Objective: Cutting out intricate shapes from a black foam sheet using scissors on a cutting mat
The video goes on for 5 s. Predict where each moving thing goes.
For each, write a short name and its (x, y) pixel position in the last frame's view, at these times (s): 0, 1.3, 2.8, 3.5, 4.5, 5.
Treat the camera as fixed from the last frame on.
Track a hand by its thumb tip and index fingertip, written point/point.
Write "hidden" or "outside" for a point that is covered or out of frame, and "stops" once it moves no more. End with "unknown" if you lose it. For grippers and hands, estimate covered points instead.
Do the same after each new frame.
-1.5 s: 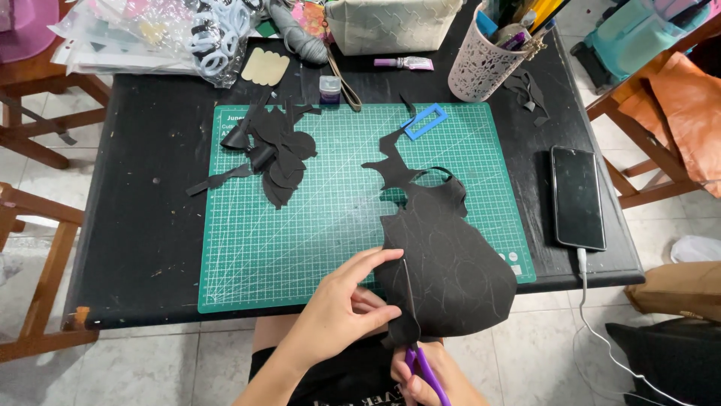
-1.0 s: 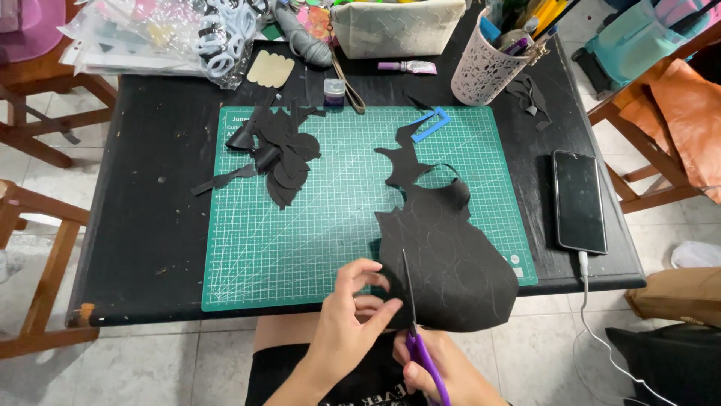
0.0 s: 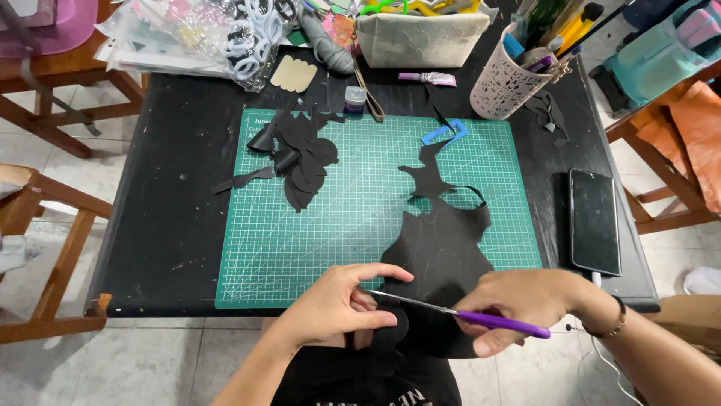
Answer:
purple-handled scissors: (460, 314) (454, 307) (482, 256) (458, 291) (429, 310) (432, 312)
large black foam sheet with traced outlines: (437, 265) (431, 262) (424, 246) stops
small wavy black foam cutout: (385, 338) (383, 339) (395, 284) (399, 254) (410, 233) (411, 234)
left hand: (396, 321)/(411, 283) (394, 324)/(413, 285) (429, 287)/(415, 264) (403, 257)/(402, 265) (418, 271)/(414, 271) (419, 271)/(417, 278)
right hand: (476, 356)/(491, 335) (475, 352)/(486, 328) (439, 256)/(462, 271) (448, 326)/(434, 319) (419, 363)/(418, 341) (416, 360)/(424, 345)

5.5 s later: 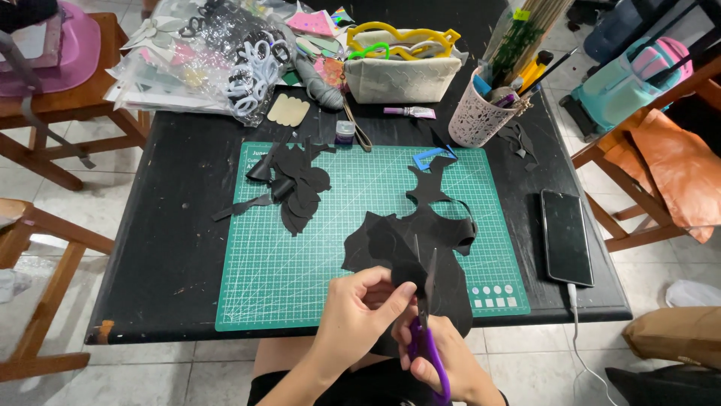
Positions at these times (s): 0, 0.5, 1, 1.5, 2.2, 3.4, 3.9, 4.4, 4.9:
small wavy black foam cutout: (400, 257) (399, 269) (399, 263) (397, 254) (399, 253) (405, 262) (409, 269) (413, 275) (415, 281)
left hand: (415, 288)/(397, 309) (414, 291)/(380, 317) (408, 286)/(393, 297) (412, 288)/(369, 243) (406, 283)/(376, 244) (408, 291)/(392, 231) (412, 300)/(405, 234) (412, 302)/(410, 236) (410, 307)/(407, 233)
right hand: (415, 362)/(411, 353) (414, 365)/(398, 350) (412, 368)/(404, 358) (415, 359)/(403, 345) (414, 362)/(408, 355) (424, 371)/(420, 362) (427, 376)/(426, 363) (435, 378)/(427, 364) (440, 377)/(431, 368)

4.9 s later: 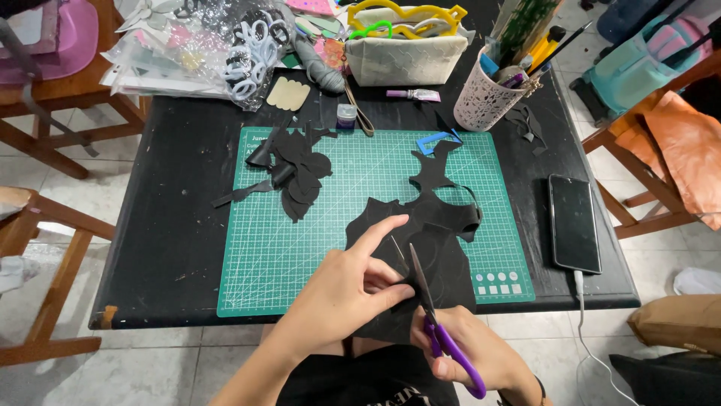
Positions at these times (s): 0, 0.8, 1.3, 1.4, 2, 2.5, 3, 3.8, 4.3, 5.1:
small wavy black foam cutout: (417, 267) (418, 272) (420, 275) (417, 274) (420, 283) (417, 284) (420, 284) (419, 284) (423, 281) (422, 270)
left hand: (411, 295)/(409, 219) (411, 298)/(412, 224) (415, 284)/(402, 262) (417, 284)/(402, 271) (414, 285)/(411, 289) (413, 285)/(412, 289) (417, 288)/(414, 294) (416, 286)/(414, 291) (420, 283)/(417, 288) (421, 281)/(419, 287)
right hand: (441, 365)/(432, 355) (441, 369)/(445, 352) (429, 357)/(441, 350) (419, 354)/(437, 350) (428, 362)/(434, 353) (423, 362)/(429, 353) (421, 362)/(431, 354) (419, 355)/(438, 353) stops

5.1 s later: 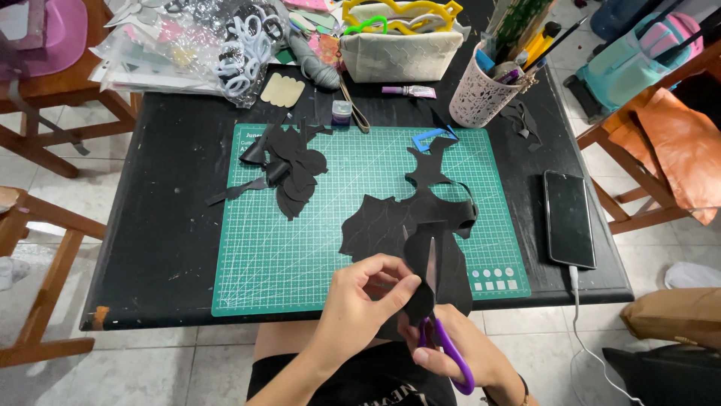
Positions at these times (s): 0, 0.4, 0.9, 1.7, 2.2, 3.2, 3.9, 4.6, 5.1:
small wavy black foam cutout: (418, 268) (417, 269) (414, 267) (414, 265) (410, 262) (409, 266) (403, 268) stops
left hand: (418, 280)/(416, 285) (418, 281)/(417, 286) (417, 281)/(412, 286) (416, 271)/(415, 275) (415, 263)/(414, 271) (417, 272)/(391, 291) (409, 274)/(391, 288) (408, 271)/(394, 291) (407, 274)/(404, 289)
right hand: (413, 353)/(418, 348) (409, 346)/(423, 345) (400, 342)/(413, 350) (401, 338)/(417, 338) (400, 341)/(418, 342) (397, 341)/(398, 336) (401, 345)/(409, 341) (398, 343)/(406, 340) (402, 342)/(410, 352)

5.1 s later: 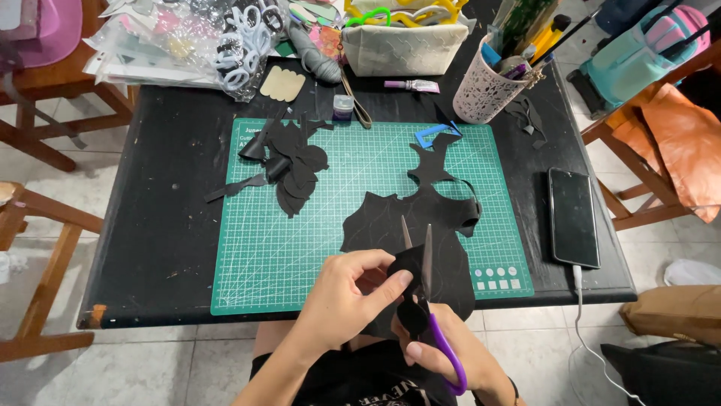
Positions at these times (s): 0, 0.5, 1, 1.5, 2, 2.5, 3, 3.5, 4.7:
purple-handled scissors: (426, 304) (426, 311) (425, 306) (430, 310) (433, 313) (438, 315) (441, 315) (422, 305) (443, 297)
small wavy black foam cutout: (403, 274) (400, 277) (404, 278) (404, 285) (404, 293) (403, 295) (403, 294) (412, 288) (387, 287)
left hand: (409, 275)/(405, 290) (405, 279)/(397, 297) (407, 270)/(406, 286) (411, 279)/(408, 296) (410, 287)/(409, 300) (407, 289)/(408, 300) (409, 289)/(413, 292) (413, 270)/(411, 285) (398, 268)/(406, 270)
right hand: (403, 345)/(411, 354) (409, 350)/(421, 355) (407, 348)/(416, 359) (412, 353)/(425, 344) (421, 356)/(435, 347) (424, 357)/(444, 347) (426, 357)/(451, 345) (398, 340)/(407, 350) (430, 336)/(454, 322)

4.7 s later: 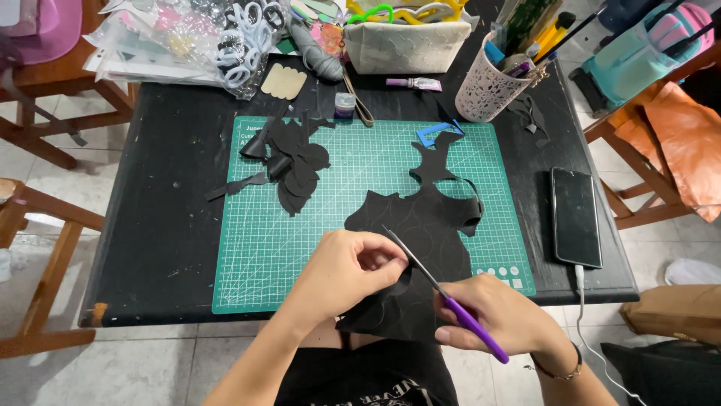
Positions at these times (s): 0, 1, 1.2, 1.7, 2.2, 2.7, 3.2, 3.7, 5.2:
purple-handled scissors: (445, 297) (424, 265) (422, 268) (601, 134) (580, 160) (485, 343) (504, 366) (477, 375) (458, 356)
large black foam sheet with traced outlines: (413, 241) (413, 241) (413, 241) (413, 241) (413, 241) (430, 263) (443, 258) (466, 255) (466, 251)
small wavy black foam cutout: (389, 286) (316, 279) (306, 189) (302, 175) stops
black foam offcut scrap: (363, 317) (394, 274) (393, 271) (549, 149) (534, 115) stops
left hand: (401, 267)/(408, 270) (317, 254)/(317, 251) (301, 157)/(298, 164) (361, 328)/(363, 327) (368, 347)/(362, 318) (396, 326)/(405, 335) (431, 320)/(434, 301) (454, 314)/(454, 290) (454, 312)/(432, 261)
right hand: (432, 336)/(457, 322) (415, 283)/(429, 279) (417, 280)/(438, 284) (559, 147)/(580, 148) (541, 173)/(546, 174) (450, 356)/(458, 355) (483, 401)/(483, 390) outside/(469, 405) (446, 386)/(447, 384)

